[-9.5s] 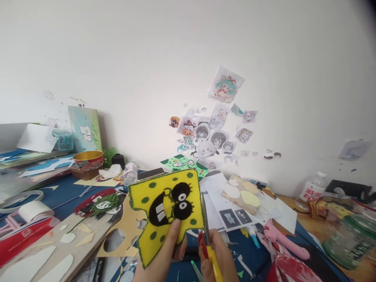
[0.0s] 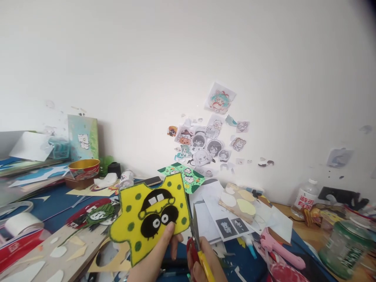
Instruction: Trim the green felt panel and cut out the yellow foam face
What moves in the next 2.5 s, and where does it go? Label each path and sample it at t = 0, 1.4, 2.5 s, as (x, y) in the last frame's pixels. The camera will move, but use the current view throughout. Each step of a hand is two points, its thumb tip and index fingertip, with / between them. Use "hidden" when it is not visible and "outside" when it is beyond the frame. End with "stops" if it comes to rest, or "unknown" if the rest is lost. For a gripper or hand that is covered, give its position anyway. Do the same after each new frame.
scissors with yellow and red handles: (198, 246) (203, 250) (207, 248)
right hand: (197, 258)/(188, 257) (199, 260)/(193, 257) (203, 255)/(194, 252)

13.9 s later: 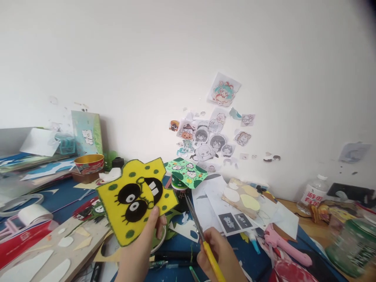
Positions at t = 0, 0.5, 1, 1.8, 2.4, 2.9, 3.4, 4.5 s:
yellow SpongeBob face cutout: (144, 202) (155, 203) (158, 205) (158, 205) (155, 206) (160, 208) (164, 211) (169, 211)
scissors with yellow and red handles: (202, 237) (202, 241) (203, 241) (202, 241) (202, 244) (205, 242) (207, 240) (209, 241)
right hand: (193, 247)/(201, 247) (197, 244)/(195, 249) (199, 243)/(195, 249) (197, 245)/(195, 250) (191, 251)/(199, 256) (199, 244)/(197, 250) (202, 244)/(200, 249) (203, 245)/(205, 253)

